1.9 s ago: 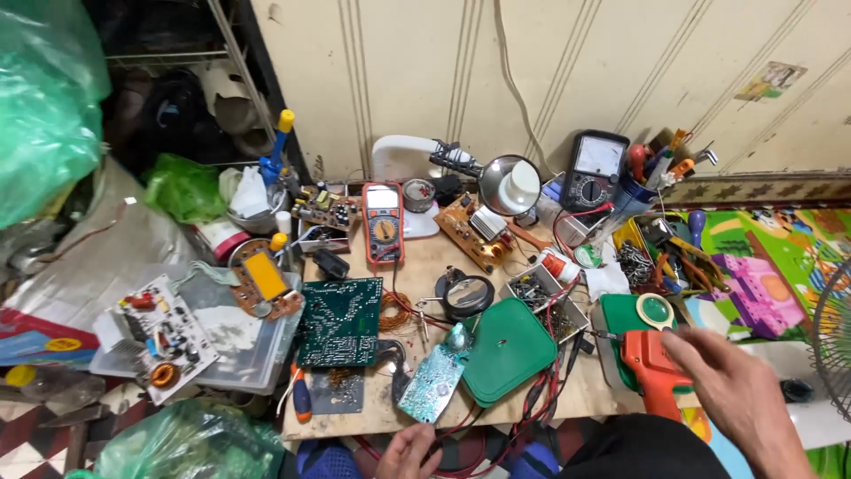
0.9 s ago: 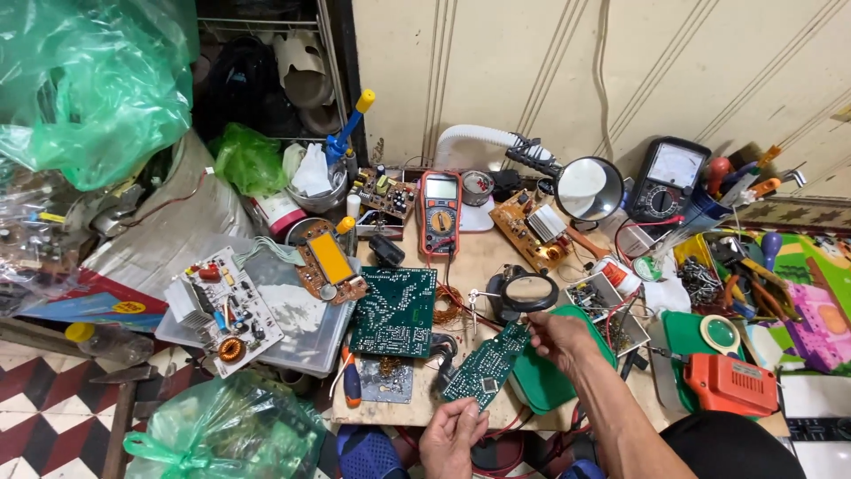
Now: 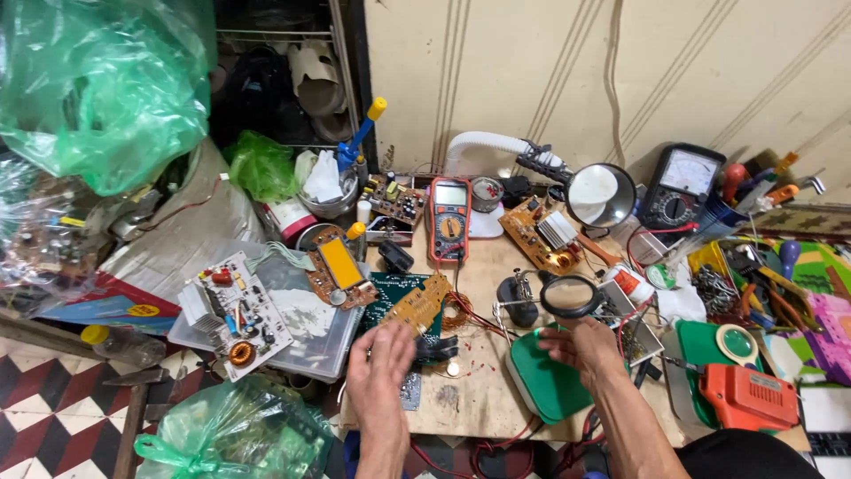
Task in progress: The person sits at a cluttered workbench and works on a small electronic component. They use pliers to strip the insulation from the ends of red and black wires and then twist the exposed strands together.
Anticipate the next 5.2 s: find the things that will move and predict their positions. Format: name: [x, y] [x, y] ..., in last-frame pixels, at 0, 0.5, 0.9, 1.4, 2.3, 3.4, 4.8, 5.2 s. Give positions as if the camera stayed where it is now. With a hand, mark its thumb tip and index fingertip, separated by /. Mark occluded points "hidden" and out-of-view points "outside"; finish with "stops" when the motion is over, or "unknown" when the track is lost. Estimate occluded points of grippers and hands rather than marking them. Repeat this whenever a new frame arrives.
left hand: [383, 332]/[385, 326] [467, 382]/[467, 395] [551, 421]/[551, 412] [547, 415]/[546, 402] [540, 416]/[550, 415] [540, 413]/[544, 408] [539, 418]/[545, 419] [539, 418]/[542, 419]
right hand: [557, 318]/[558, 319] [628, 352]/[621, 342] [568, 413]/[556, 409] [565, 423]/[553, 412] [558, 432]/[553, 423] [559, 425]/[545, 422] [549, 434]/[543, 436] [555, 429]/[544, 431]

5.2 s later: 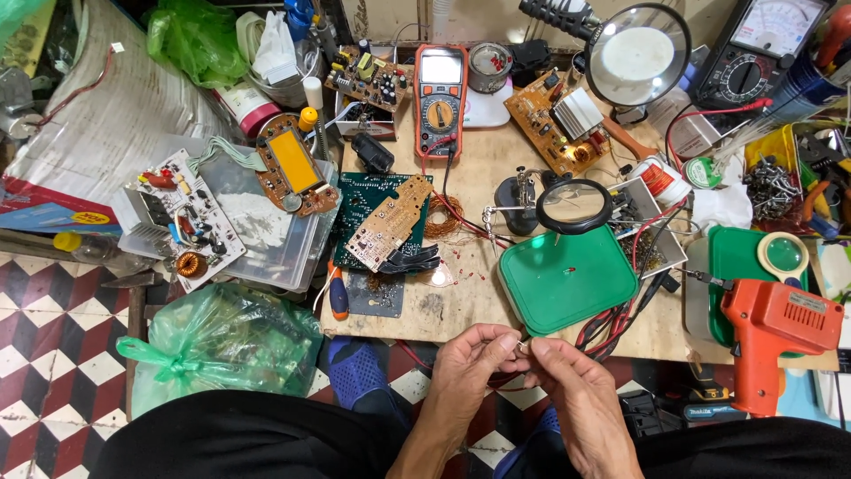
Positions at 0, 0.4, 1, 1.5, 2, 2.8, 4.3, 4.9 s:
left hand: [515, 339]/[521, 338] [513, 338]/[520, 336] [513, 341]/[521, 344] [518, 346]/[526, 355] [512, 337]/[518, 336] stops
right hand: [536, 347]/[524, 348] [532, 350]/[523, 347] [532, 357]/[523, 353] [539, 360]/[527, 368] [523, 358]/[531, 343] [524, 358]/[525, 346] [538, 345]/[520, 350] [529, 345]/[519, 354]

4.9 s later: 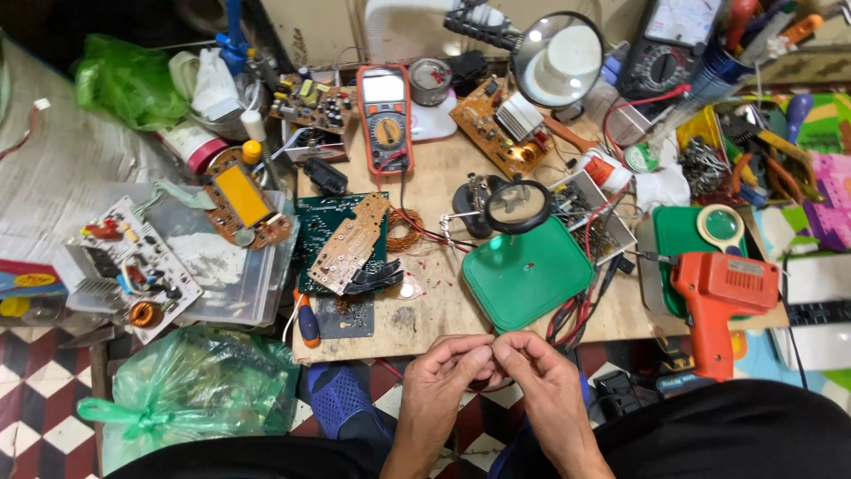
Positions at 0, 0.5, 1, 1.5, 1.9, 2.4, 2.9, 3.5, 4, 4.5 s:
left hand: [485, 352]/[491, 342] [484, 348]/[487, 350] [472, 345]/[479, 350] [470, 347]/[474, 348] [473, 343]/[484, 350] stops

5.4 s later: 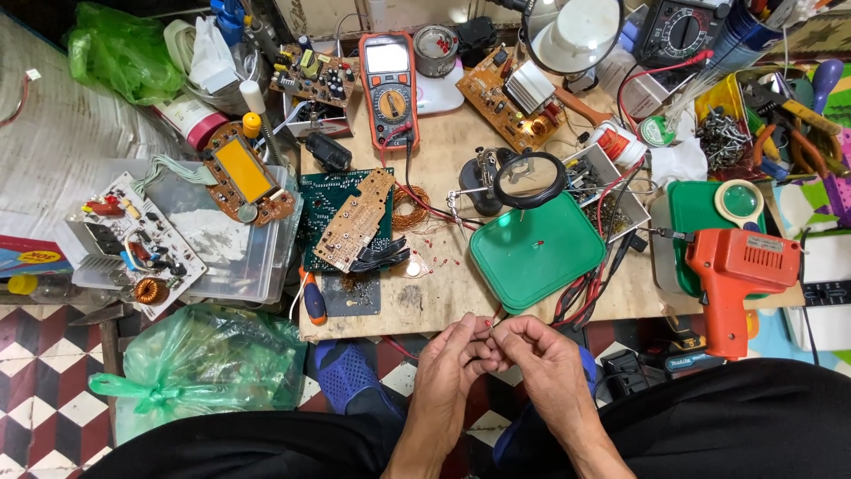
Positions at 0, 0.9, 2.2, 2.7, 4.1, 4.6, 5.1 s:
left hand: [470, 316]/[492, 321] [484, 322]/[496, 326] [479, 321]/[490, 327] [483, 325]/[491, 326] stops

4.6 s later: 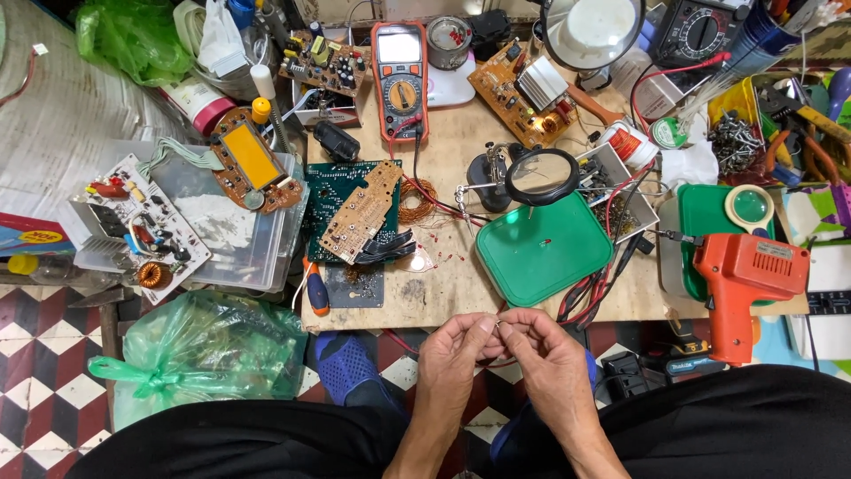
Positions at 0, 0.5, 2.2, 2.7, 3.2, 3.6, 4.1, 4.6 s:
black multimeter probe with lead: hidden hidden hidden hidden hidden [580, 292] [613, 301] [657, 314]
red multimeter probe with lead: hidden hidden hidden hidden hidden [436, 338] [577, 341] [810, 345]
right hand: [503, 329]/[497, 324] [504, 330]/[501, 325] [599, 284]/[618, 276] [591, 281]/[579, 299] [652, 279]/[633, 276] [645, 266]/[627, 260] [638, 370]/[580, 381] [723, 340]/[679, 305]

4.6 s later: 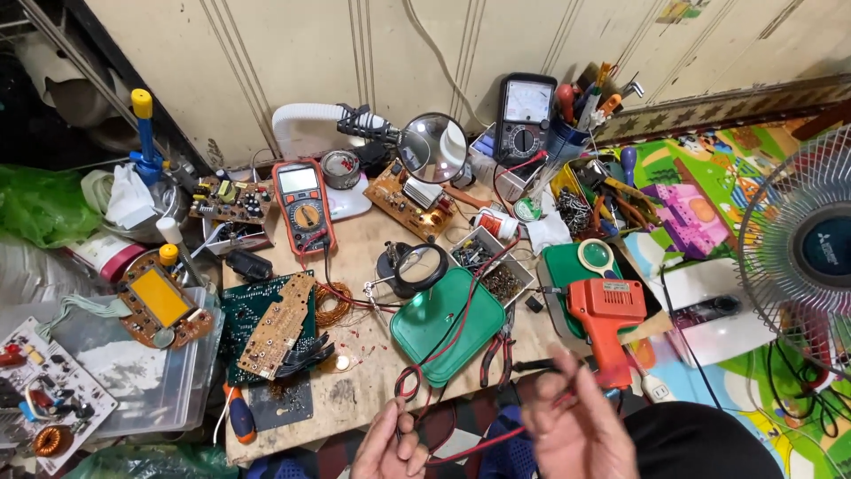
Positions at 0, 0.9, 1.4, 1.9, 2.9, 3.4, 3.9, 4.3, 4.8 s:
tiny electronic component with wire leads: hidden [401, 392] [375, 402] [376, 401] [375, 404] [378, 410] [401, 411] stops
black multimeter probe with lead: [535, 365] [439, 416] [410, 440] [407, 439] [407, 441] [404, 458] [411, 460] [405, 466] [403, 468]
red multimeter probe with lead: [636, 362] [486, 447] [458, 469] [451, 467] [450, 467] [475, 436] [419, 430] [433, 448] [434, 449]
left hand: [388, 413]/[404, 398] [383, 400]/[391, 391] [360, 404]/[367, 397] [364, 404]/[374, 397] [363, 408]/[373, 400] [380, 414]/[370, 397] [399, 420]/[389, 399] stops
right hand: [583, 374]/[549, 353] [446, 444]/[429, 442] [414, 470]/[406, 438] [409, 464]/[400, 440] [410, 465]/[398, 445] [441, 421]/[437, 410] [419, 417]/[409, 399] [414, 424]/[406, 405] [414, 425]/[404, 408]

